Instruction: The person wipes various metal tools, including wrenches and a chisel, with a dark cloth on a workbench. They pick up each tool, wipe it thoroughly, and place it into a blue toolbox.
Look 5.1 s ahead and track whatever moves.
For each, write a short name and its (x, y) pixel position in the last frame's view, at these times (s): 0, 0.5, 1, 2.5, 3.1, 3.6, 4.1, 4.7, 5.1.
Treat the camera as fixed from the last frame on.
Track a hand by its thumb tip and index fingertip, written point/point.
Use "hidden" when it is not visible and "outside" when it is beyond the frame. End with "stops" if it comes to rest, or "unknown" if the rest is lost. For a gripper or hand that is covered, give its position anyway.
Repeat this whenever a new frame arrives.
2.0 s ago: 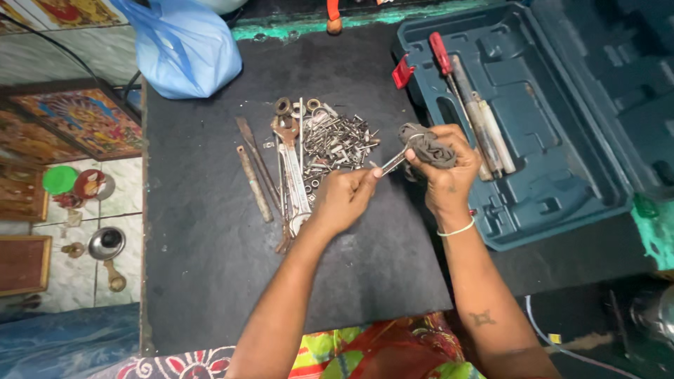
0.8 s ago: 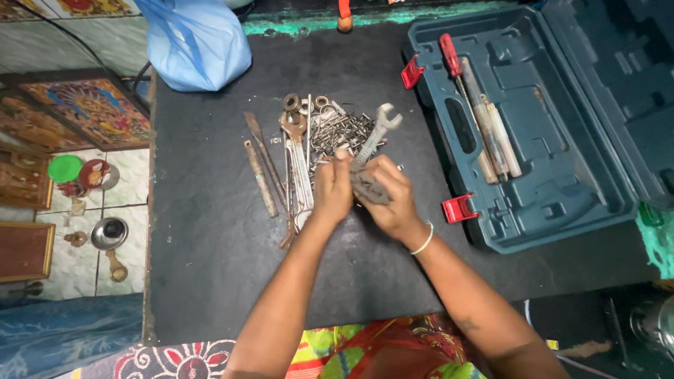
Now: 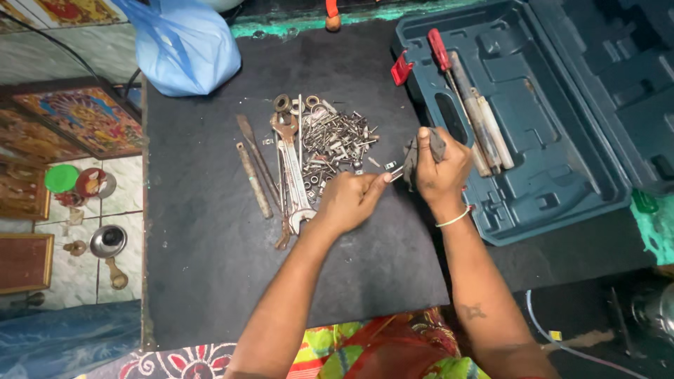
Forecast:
silver open-ended wrench: (395, 175) (367, 147) (372, 159) (322, 157) (363, 169) (396, 166) (377, 149) (367, 165) (383, 164)
dark grey cloth: (421, 154) (415, 146) (385, 180) (384, 182) (419, 153) (474, 133) (355, 172) (380, 159) (428, 134)
left hand: (388, 177)/(372, 196) (355, 154)/(359, 181) (355, 154)/(359, 161) (265, 130)/(284, 150) (323, 160)/(334, 161) (377, 180)/(381, 177) (340, 149)/(361, 171) (346, 151)/(367, 166) (357, 156)/(377, 170)
right hand: (422, 130)/(427, 145) (437, 131)/(425, 127) (397, 147)/(378, 160) (373, 184)/(372, 173) (407, 142)/(415, 135) (485, 115)/(489, 109) (359, 188)/(359, 167) (381, 169)/(382, 151) (412, 141)/(420, 124)

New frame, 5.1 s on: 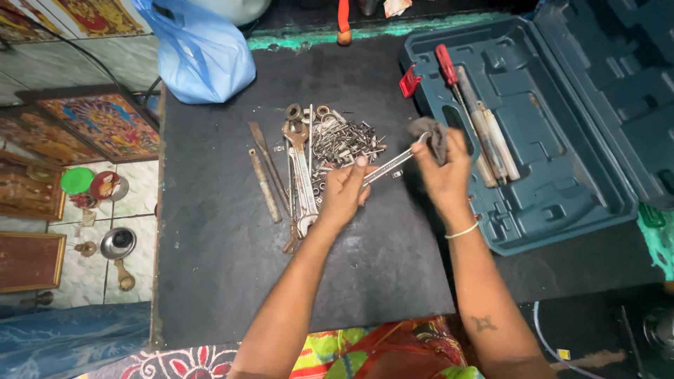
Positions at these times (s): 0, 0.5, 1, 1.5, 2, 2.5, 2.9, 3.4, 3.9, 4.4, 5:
silver open-ended wrench: (388, 167) (389, 166) (379, 159) (380, 161) (387, 163) (395, 167) (385, 173) (386, 175) (370, 147) (396, 168) (332, 184)
dark grey cloth: (432, 139) (428, 163) (425, 147) (432, 149) (438, 160) (375, 157) (412, 138) (421, 146) (428, 152) (395, 179) (348, 216)
left hand: (362, 159)/(381, 174) (358, 155)/(376, 172) (347, 148)/(368, 165) (348, 151)/(369, 168) (350, 150)/(372, 170) (355, 154)/(375, 174) (360, 156)/(383, 175) (362, 157)/(380, 176) (327, 143)/(353, 155) (361, 156)/(369, 159) (315, 142)/(350, 154)
right hand: (416, 145)/(424, 129) (426, 143)/(417, 141) (400, 152)/(419, 139) (406, 152)/(423, 141) (415, 159)/(433, 152) (381, 175)/(383, 153) (413, 135)/(415, 135) (418, 137)/(424, 137) (461, 136)/(437, 130) (408, 149)/(392, 152) (348, 189)/(350, 200)

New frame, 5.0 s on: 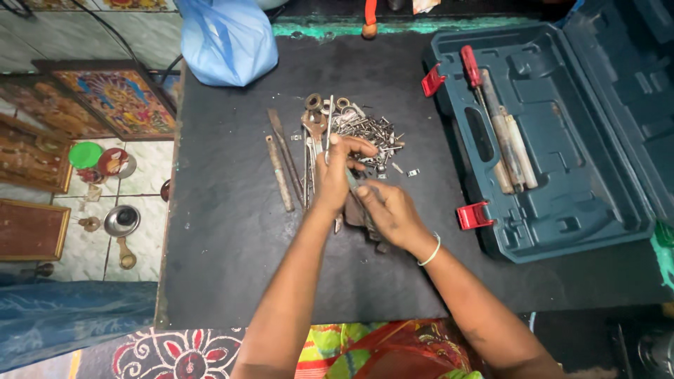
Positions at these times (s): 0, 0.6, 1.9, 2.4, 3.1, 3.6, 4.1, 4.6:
silver open-ended wrench: (351, 180) (345, 181) (327, 159) (368, 188) (370, 185) (381, 196) (391, 209) (336, 169)
dark grey cloth: (363, 214) (364, 216) (404, 187) (379, 187) (383, 204) (389, 189) (405, 177) (403, 199)
left hand: (338, 137)/(371, 152) (326, 136)/(359, 129) (308, 127)/(337, 139) (350, 148)/(385, 147) (353, 143)/(382, 129) (370, 145)/(399, 145) (377, 156)/(398, 152) (295, 127)/(316, 126)
right hand: (366, 187)/(366, 198) (351, 201)/(362, 196) (412, 160)/(396, 157) (371, 197)/(375, 187) (370, 212)/(368, 199) (377, 193)/(379, 180) (390, 172)/(391, 160) (397, 181)/(391, 169)

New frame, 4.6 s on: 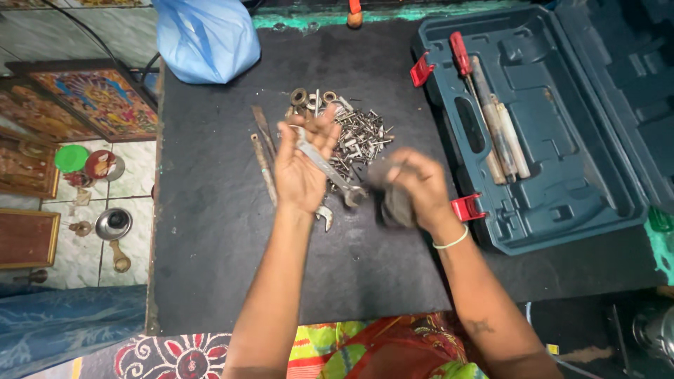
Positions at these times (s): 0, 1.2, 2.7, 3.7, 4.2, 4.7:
silver open-ended wrench: (324, 166) (319, 179) (380, 204) (388, 183) (459, 179) (434, 139)
dark grey cloth: (394, 195) (369, 221) (391, 167) (394, 186) (455, 179) (401, 178)
left hand: (280, 126)/(303, 124) (263, 138)/(291, 132) (374, 151)/(403, 143) (376, 156)/(384, 135) (431, 205)/(418, 178) (399, 175)/(371, 145)
right hand: (387, 177)/(381, 165) (348, 209)/(343, 193) (382, 162)/(389, 155) (393, 160)/(392, 157) (512, 140)/(475, 163) (420, 157)/(406, 152)

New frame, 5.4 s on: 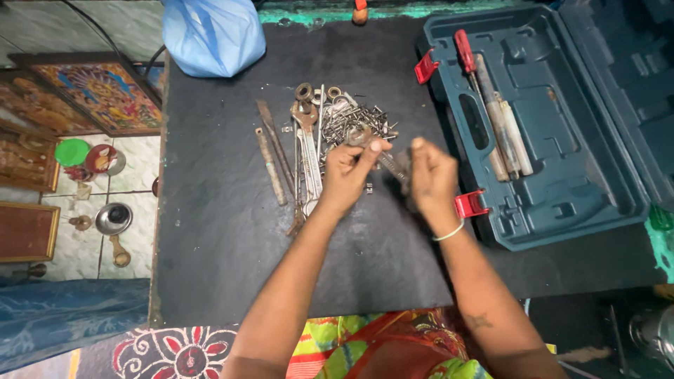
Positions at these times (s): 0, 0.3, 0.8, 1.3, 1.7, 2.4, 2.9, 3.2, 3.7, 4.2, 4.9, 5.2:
silver open-ended wrench: (385, 161) (370, 150) (357, 162) (397, 176) (405, 170) (422, 170) (383, 136) (389, 158) (397, 162) (388, 162) (394, 154) (406, 171)
dark grey cloth: (404, 172) (448, 156) (384, 203) (409, 150) (420, 175) (459, 157) (371, 156) (421, 118) (433, 118) (405, 138) (416, 147) (418, 149)
left hand: (378, 147)/(389, 150) (351, 133)/(363, 132) (350, 132)/(362, 139) (401, 165)/(410, 175) (410, 178)/(418, 178) (404, 179)/(408, 171) (351, 138)/(382, 150) (364, 152)/(394, 154) (367, 154)/(397, 158) (359, 149)/(391, 156) (389, 159)/(398, 175) (384, 154)/(377, 170)
right hand: (416, 141)/(406, 166) (491, 129)/(468, 133) (364, 185)/(372, 196) (415, 141)/(411, 136) (412, 155)/(411, 151) (478, 121)/(477, 150) (372, 175)/(379, 141) (423, 138)/(430, 115) (428, 136)/(435, 112) (404, 159)/(409, 134) (416, 146)/(416, 121) (408, 138)/(405, 137)

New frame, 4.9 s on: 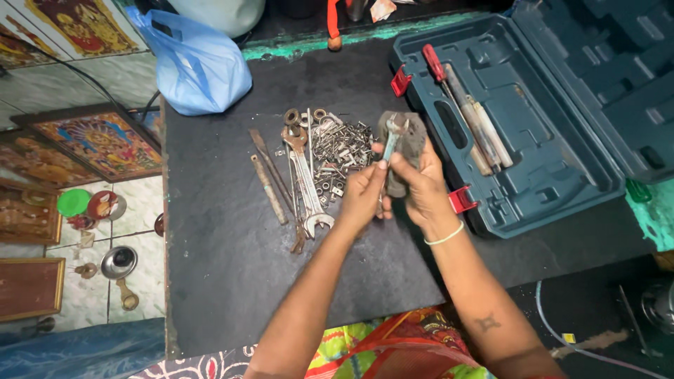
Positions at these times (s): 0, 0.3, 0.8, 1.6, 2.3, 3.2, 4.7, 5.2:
silver open-ended wrench: (386, 160) (399, 174) (329, 192) (328, 190) (349, 195) (333, 170) (347, 187) (339, 181)
dark grey cloth: (405, 151) (408, 153) (357, 220) (372, 210) (342, 149) (321, 206) (381, 164) (345, 215)
left hand: (383, 166)/(393, 180) (378, 161)/(373, 177) (299, 141)/(320, 161) (284, 144)/(310, 152) (324, 150)/(346, 131) (318, 147)/(322, 120) (326, 149)/(340, 129) (318, 149)/(329, 130)
right hand: (405, 150)/(402, 128) (397, 144)/(395, 143) (344, 224)/(343, 213) (355, 226)/(354, 209) (346, 169)/(348, 136) (323, 232)/(314, 208) (385, 162)/(380, 147) (350, 219)/(341, 209)

